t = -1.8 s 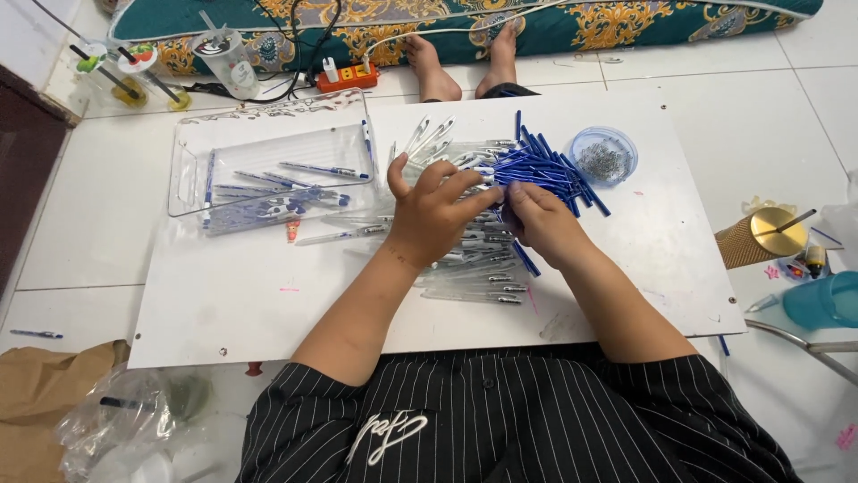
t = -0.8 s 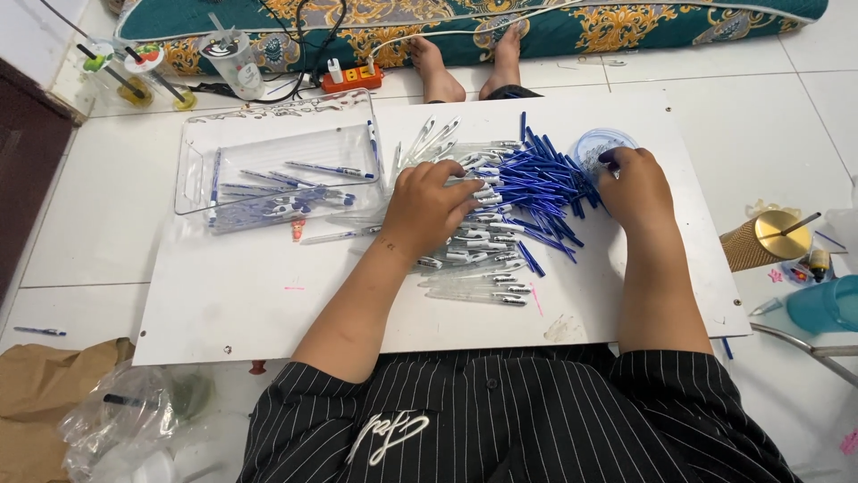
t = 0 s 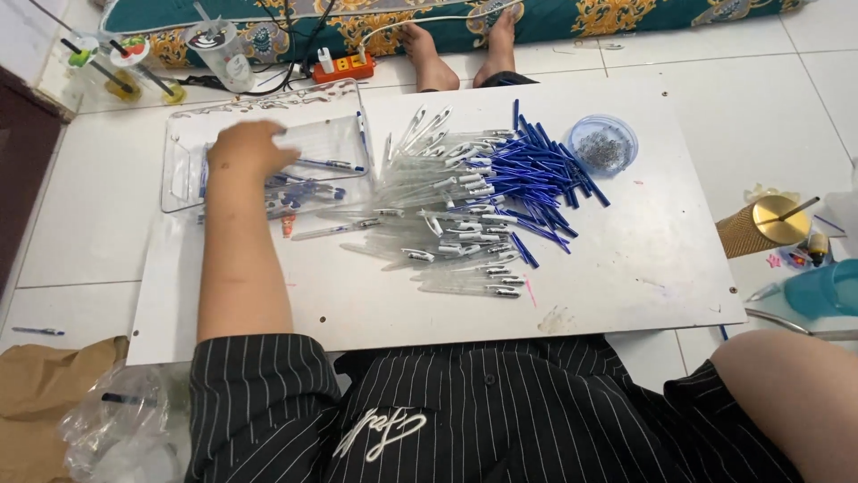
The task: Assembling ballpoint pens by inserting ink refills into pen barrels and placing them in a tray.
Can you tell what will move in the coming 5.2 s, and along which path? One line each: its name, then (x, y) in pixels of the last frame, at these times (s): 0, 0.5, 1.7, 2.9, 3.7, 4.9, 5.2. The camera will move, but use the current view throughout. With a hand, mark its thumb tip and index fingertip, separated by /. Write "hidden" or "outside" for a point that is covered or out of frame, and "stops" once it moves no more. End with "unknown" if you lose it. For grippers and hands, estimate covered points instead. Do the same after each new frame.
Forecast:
clear ballpoint pen with blue refill: (326, 165) (314, 173) (348, 140) (449, 197) (451, 190) (448, 192) (450, 185)
left hand: (296, 151)/(282, 131) (286, 177)/(285, 168) (300, 148)/(300, 137) (449, 204)/(465, 188) (441, 200)/(477, 185) (456, 202)/(472, 208) (447, 199)/(469, 206)

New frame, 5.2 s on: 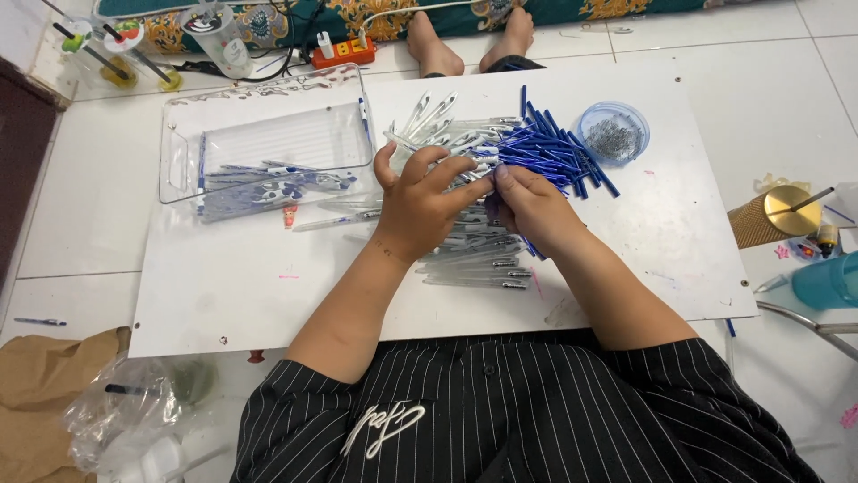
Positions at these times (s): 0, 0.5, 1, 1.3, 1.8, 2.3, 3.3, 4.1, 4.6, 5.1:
clear ballpoint pen with blue refill: (469, 164) (465, 167) (454, 166) (447, 156) (469, 171) (467, 162) hidden hidden hidden hidden
clear ballpoint pen with blue refill: hidden hidden hidden hidden hidden hidden hidden (300, 123) (468, 175) (460, 164)
left hand: (462, 180)/(485, 187) (457, 178)/(479, 179) (435, 170)/(462, 172) (426, 157)/(453, 158) (474, 180)/(489, 185) (461, 173)/(482, 173) (338, 116)/(321, 171) (322, 115)/(304, 129) (466, 177)/(469, 176) (455, 176)/(493, 160)
right hand: (502, 164)/(486, 191) (499, 170)/(486, 179) (517, 182)/(511, 171) (528, 166)/(528, 153) (513, 168)/(486, 173) (508, 171)/(492, 160) (596, 134)/(611, 132) (579, 113)/(634, 68) (506, 178)/(500, 171) (521, 164)/(515, 174)

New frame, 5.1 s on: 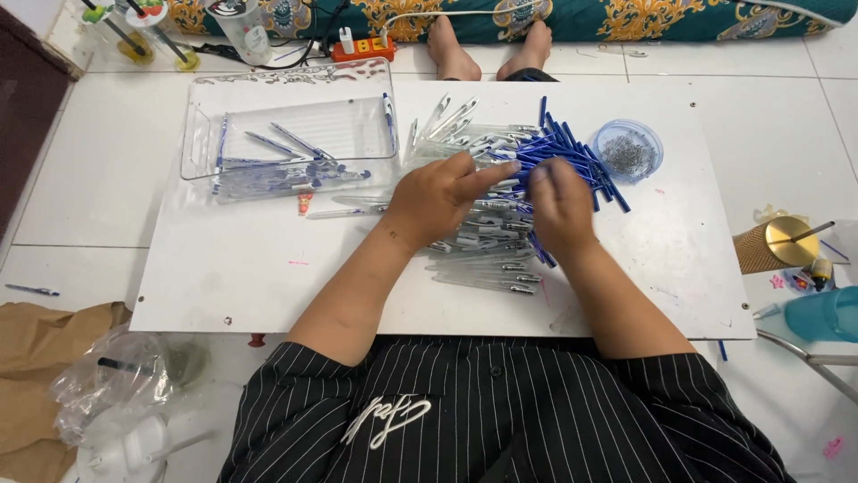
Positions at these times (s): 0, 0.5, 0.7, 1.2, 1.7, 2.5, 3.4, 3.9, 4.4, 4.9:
clear ballpoint pen with blue refill: (480, 168) (469, 163) (480, 173) (459, 152) (485, 178) (490, 181) hidden hidden hidden hidden
left hand: (473, 179)/(514, 167) (461, 170)/(494, 163) (476, 181)/(504, 176) (461, 165)/(479, 154) (486, 177)/(505, 187) (492, 193)/(511, 189) (367, 110)/(335, 165) (367, 115)/(337, 158) (404, 126)/(378, 54) (512, 262)/(548, 163)
right hand: (537, 174)/(529, 183) (541, 174)/(542, 161) (520, 180)/(518, 178) (586, 151)/(580, 145) (539, 165)/(509, 195) (569, 147)/(569, 144) (636, 138)/(642, 151) (625, 146)/(637, 155) (560, 145)/(566, 131) (478, 219)/(488, 215)

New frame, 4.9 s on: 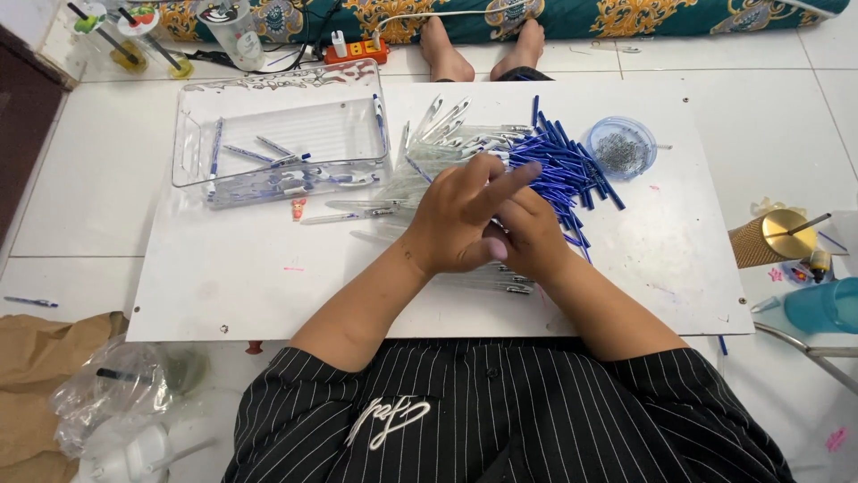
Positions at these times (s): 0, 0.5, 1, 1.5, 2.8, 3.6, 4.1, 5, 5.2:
clear ballpoint pen with blue refill: (449, 199) (496, 185) (488, 173) (455, 146) (466, 165) (481, 169) (479, 178) (480, 169) (485, 177)
blue plastic pen tube: hidden (539, 180) (522, 175) (584, 137) hidden hidden hidden hidden hidden
left hand: (504, 263)/(538, 164) (514, 210)/(526, 159) (479, 189)/(514, 176) (438, 161)/(479, 138) (452, 164)/(498, 161) (481, 178)/(503, 184) (491, 180)/(496, 190) (484, 180)/(504, 180) (491, 208)/(507, 187)
right hand: (471, 221)/(481, 217) (529, 186)/(531, 174) (524, 181)/(513, 193) (607, 138)/(594, 144) (528, 175)/(520, 145) (536, 164)/(512, 186) (521, 182)/(503, 181) (547, 165)/(544, 148) (635, 131)/(628, 121)

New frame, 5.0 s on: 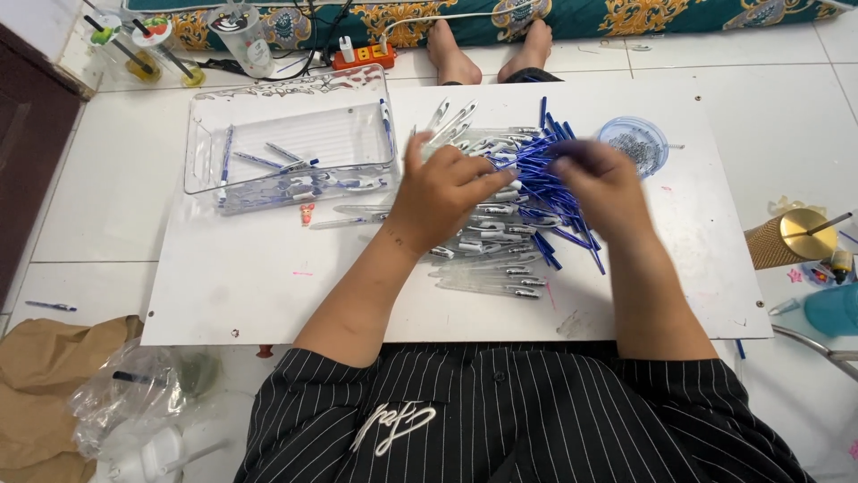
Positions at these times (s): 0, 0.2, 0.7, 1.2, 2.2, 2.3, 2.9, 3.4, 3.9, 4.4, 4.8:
clear ballpoint pen with blue refill: hidden hidden hidden hidden (445, 177) (447, 179) (488, 174) (486, 171) (468, 152) (488, 172) (470, 157)
left hand: (489, 179)/(510, 178) (497, 207)/(513, 186) (344, 119)/(332, 156) (351, 123)/(331, 179) (521, 260)/(541, 161) (524, 261)/(546, 164) (494, 191)/(510, 168) (483, 188)/(514, 172) (460, 165)/(481, 156) (486, 187)/(508, 181) (466, 167)/(484, 160)
right hand: (554, 162)/(551, 145) (644, 126)/(637, 117) (636, 136)/(640, 138) (620, 139)/(642, 171) (482, 218)/(489, 204) (488, 210)/(497, 204) (514, 184)/(511, 182) (549, 172)/(542, 187) (553, 173)/(555, 181) (517, 184)/(511, 186) (555, 164)/(546, 164)

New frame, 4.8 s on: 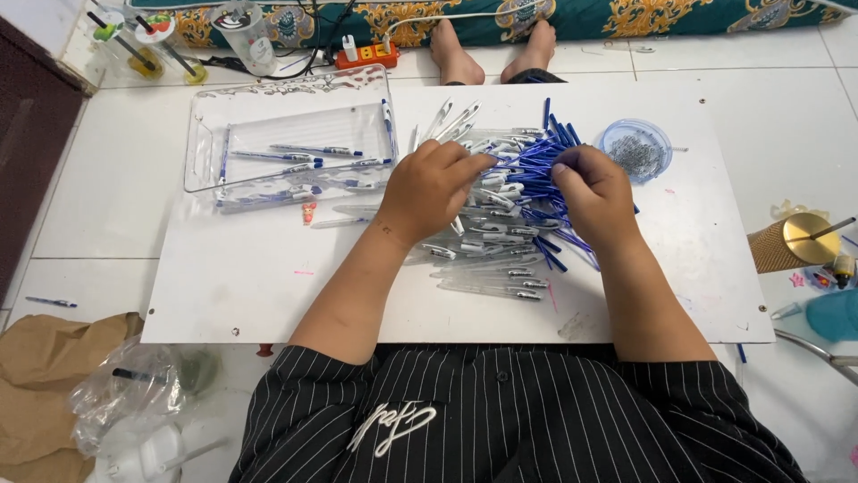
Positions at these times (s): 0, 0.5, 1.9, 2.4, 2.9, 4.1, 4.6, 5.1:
clear ballpoint pen with blue refill: (475, 160) (466, 154) (507, 193) (502, 189) (497, 186) hidden hidden hidden
clear ballpoint pen with blue refill: hidden hidden hidden hidden hidden hidden (319, 164) (346, 146)
left hand: (470, 170)/(489, 163) (460, 164)/(475, 156) (521, 203)/(524, 207) (513, 199)/(518, 197) (500, 207)/(514, 191) (354, 142)/(330, 163) (345, 142)/(333, 172) (424, 125)/(390, 149)
right hand: (560, 168)/(551, 167) (571, 169)/(559, 164) (551, 166)/(504, 196) (565, 154)/(546, 174) (639, 149)/(626, 144) (621, 172)/(648, 193) (619, 166)/(638, 191) (534, 183)/(541, 169)

